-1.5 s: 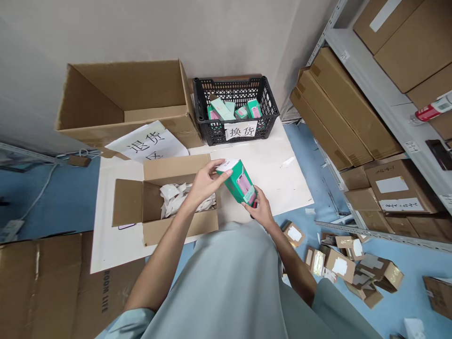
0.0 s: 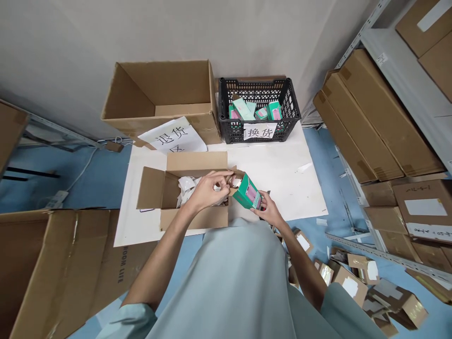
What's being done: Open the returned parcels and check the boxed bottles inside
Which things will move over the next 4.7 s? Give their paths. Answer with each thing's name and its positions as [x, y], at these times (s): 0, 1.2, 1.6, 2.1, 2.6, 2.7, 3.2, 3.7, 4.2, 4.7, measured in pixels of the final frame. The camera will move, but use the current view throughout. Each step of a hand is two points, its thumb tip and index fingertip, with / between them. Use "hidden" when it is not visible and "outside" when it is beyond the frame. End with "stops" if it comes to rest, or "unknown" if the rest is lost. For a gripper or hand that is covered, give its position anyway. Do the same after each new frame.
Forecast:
green product box with pink bottle picture: [246, 191] [257, 194] [263, 198] [266, 219] stops
white bottle: [236, 182] [228, 164] [228, 166] [243, 177] [241, 182] [241, 184] [241, 178] [249, 180] [246, 182] [246, 184]
left hand: [227, 189]/[224, 191] [212, 151]/[204, 142] [210, 149]/[204, 140] [230, 157]/[224, 148] [225, 158]/[231, 148] [228, 161]/[233, 150] [234, 160]/[232, 151] [231, 158]/[232, 153] [231, 161]/[232, 153] [235, 162]/[233, 158]
right hand: [251, 210]/[255, 192] [261, 210]/[266, 196] [267, 208]/[273, 198] [244, 202]/[258, 181] [260, 195]/[247, 198] [260, 196]/[243, 200] [243, 205]/[259, 183] [262, 193]/[256, 193] [263, 190]/[247, 195] [247, 203]/[254, 189]

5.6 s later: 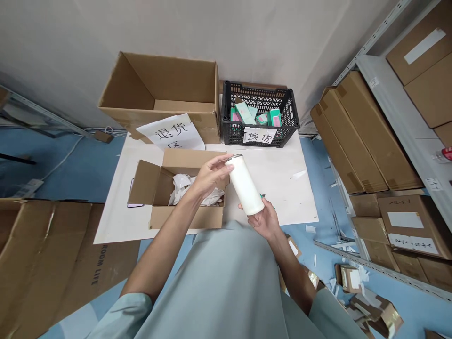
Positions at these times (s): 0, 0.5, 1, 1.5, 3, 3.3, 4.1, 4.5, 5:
green product box with pink bottle picture: [261, 198] [254, 196] [257, 199] [255, 198] [249, 196] [245, 197] [243, 197] [245, 197] [241, 201]
white bottle: [245, 186] [216, 171] [234, 174] [238, 172] [245, 184] [241, 188] hidden hidden hidden
left hand: [234, 167]/[232, 158] [205, 158]/[197, 154] [225, 161]/[219, 155] [233, 162]/[225, 154] [241, 189]/[241, 176] [239, 186]/[236, 170] [239, 184]/[238, 179] [243, 192]/[242, 186] [240, 192]/[240, 182]
right hand: [259, 195]/[245, 198] [257, 209]/[264, 193] [258, 208]/[264, 195] [255, 208]/[261, 193] [245, 206]/[254, 190] [243, 209]/[251, 191] [245, 209]/[251, 192] [248, 209]/[253, 192] [243, 214]/[249, 191]

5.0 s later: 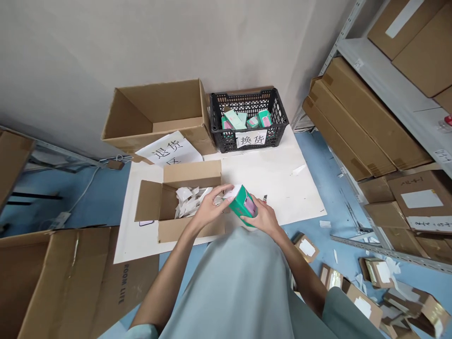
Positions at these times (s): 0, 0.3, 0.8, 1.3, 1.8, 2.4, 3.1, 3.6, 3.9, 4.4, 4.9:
green product box with pink bottle picture: [242, 204] [239, 219] [228, 198] [234, 170] [244, 158] [230, 102] [238, 118] stops
open cardboard box with packing paper: [189, 201] [189, 201] [189, 201] [189, 201] [189, 201] [189, 201] [189, 201] [195, 202] [205, 211] [271, 239] [321, 272]
left hand: [233, 196]/[234, 186] [212, 181]/[227, 178] [211, 168]/[214, 169] [214, 141]/[213, 141] [224, 148]/[220, 146] [207, 111]/[205, 103] [162, 206]/[164, 201] [146, 208]/[157, 208] [152, 209]/[165, 207] [235, 231]/[241, 225] [325, 276]/[322, 262]
right hand: [243, 217]/[247, 194] [240, 218]/[231, 214] [237, 197]/[230, 192] [236, 187]/[243, 172] [241, 168]/[243, 160] [227, 101]/[230, 101] [229, 194]/[230, 194] [214, 198]/[222, 193] [218, 219]/[227, 210] [304, 309]/[306, 285] outside

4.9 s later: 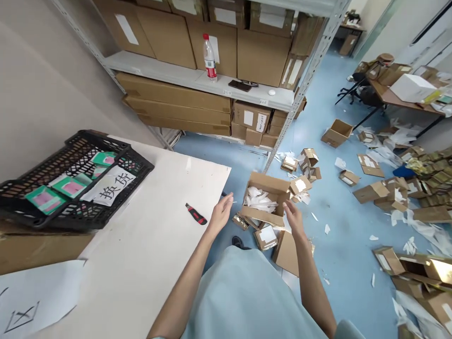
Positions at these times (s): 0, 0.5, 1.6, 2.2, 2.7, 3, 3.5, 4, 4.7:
left hand: [232, 198]/[234, 194] [202, 231]/[206, 229] outside unknown
right hand: [283, 202]/[282, 200] [229, 211]/[228, 213] outside unknown

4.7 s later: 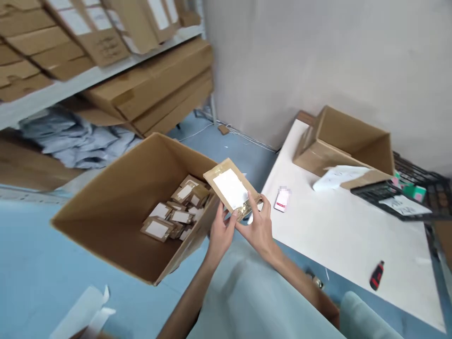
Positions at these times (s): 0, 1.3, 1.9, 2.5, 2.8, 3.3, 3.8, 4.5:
small taped parcel with white label: [232, 188] [318, 222] stops
small taped parcel with white label: [199, 195] [199, 195] [199, 195] [199, 195] [197, 196] [200, 196] [183, 196] [219, 177]
left hand: [235, 210]/[226, 194] [246, 224]/[246, 219] [174, 225]/[178, 224] [189, 208]/[191, 208] [195, 210]/[196, 209] [197, 218]/[198, 217] [184, 210]/[185, 209] [206, 183]/[209, 178]
right hand: [237, 215]/[247, 191] [264, 219]/[261, 213] [198, 207]/[196, 204] [193, 197]/[198, 185] [197, 198]/[201, 183] [198, 198]/[203, 185] [184, 202]/[185, 183] [220, 198]/[237, 170]

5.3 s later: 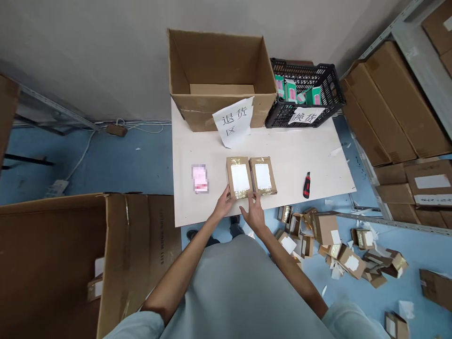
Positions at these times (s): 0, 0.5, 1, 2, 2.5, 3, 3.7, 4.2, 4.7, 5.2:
small taped parcel with white label: [239, 177] [245, 177] [245, 177] [245, 177] [245, 177] [245, 177] [245, 177] [244, 175] [247, 172] [247, 172]
small taped parcel with white label: [108, 287] [108, 287] [108, 287] [108, 286] [124, 281] [50, 286] [181, 202] [222, 184] [224, 180] [236, 168]
left hand: [238, 194]/[233, 182] [213, 208]/[213, 202] [120, 275]/[131, 263] [100, 293]/[86, 300] [104, 294]/[98, 293] unknown
right hand: [241, 205]/[245, 191] [227, 204]/[223, 201] [146, 251]/[144, 252] [111, 281]/[109, 280] [126, 279]/[129, 278] [20, 284]/[25, 269] [174, 192]/[171, 183] [247, 194]/[250, 176] [254, 198]/[257, 182] [267, 182]/[268, 169]

